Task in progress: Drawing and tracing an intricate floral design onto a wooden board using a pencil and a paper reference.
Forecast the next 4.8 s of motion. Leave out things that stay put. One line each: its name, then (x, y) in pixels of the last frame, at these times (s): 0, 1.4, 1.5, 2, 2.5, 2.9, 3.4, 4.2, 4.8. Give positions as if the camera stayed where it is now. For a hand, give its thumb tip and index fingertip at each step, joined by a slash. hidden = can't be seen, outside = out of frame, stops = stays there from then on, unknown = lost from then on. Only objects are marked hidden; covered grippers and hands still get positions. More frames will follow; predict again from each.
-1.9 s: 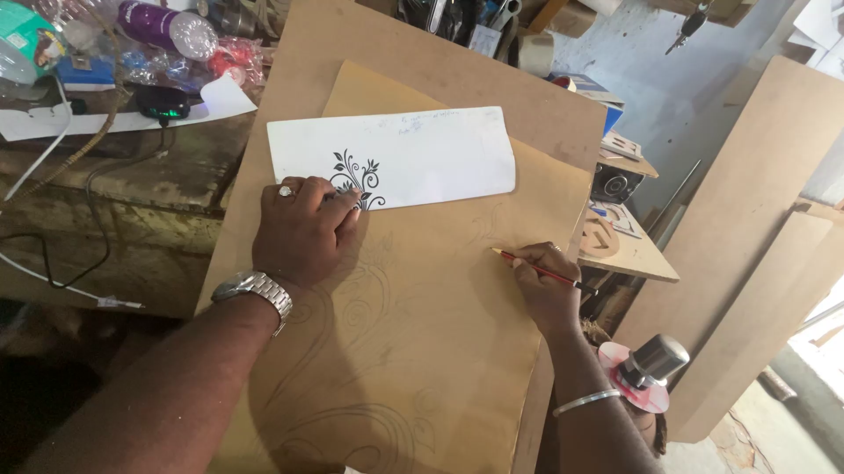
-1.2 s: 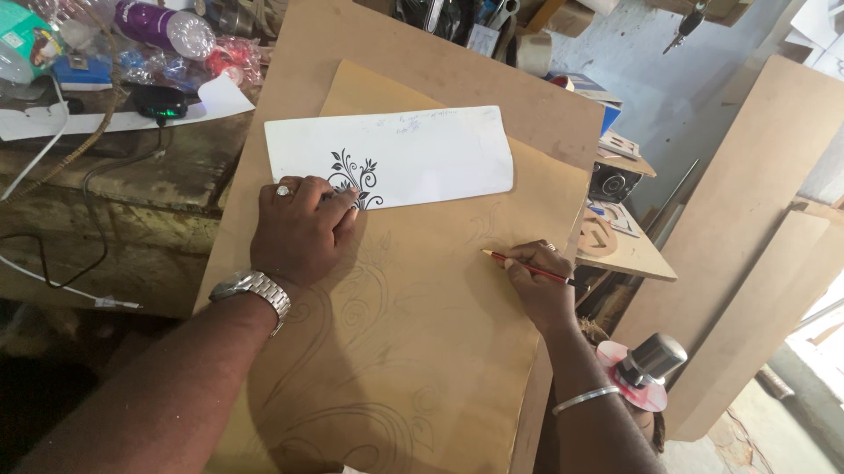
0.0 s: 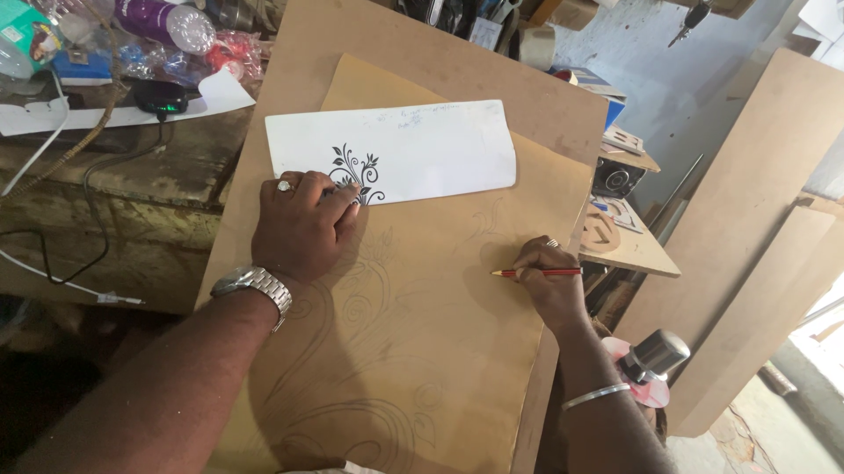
right hand: (524, 275)/(520, 272) (524, 256)/(522, 251) stops

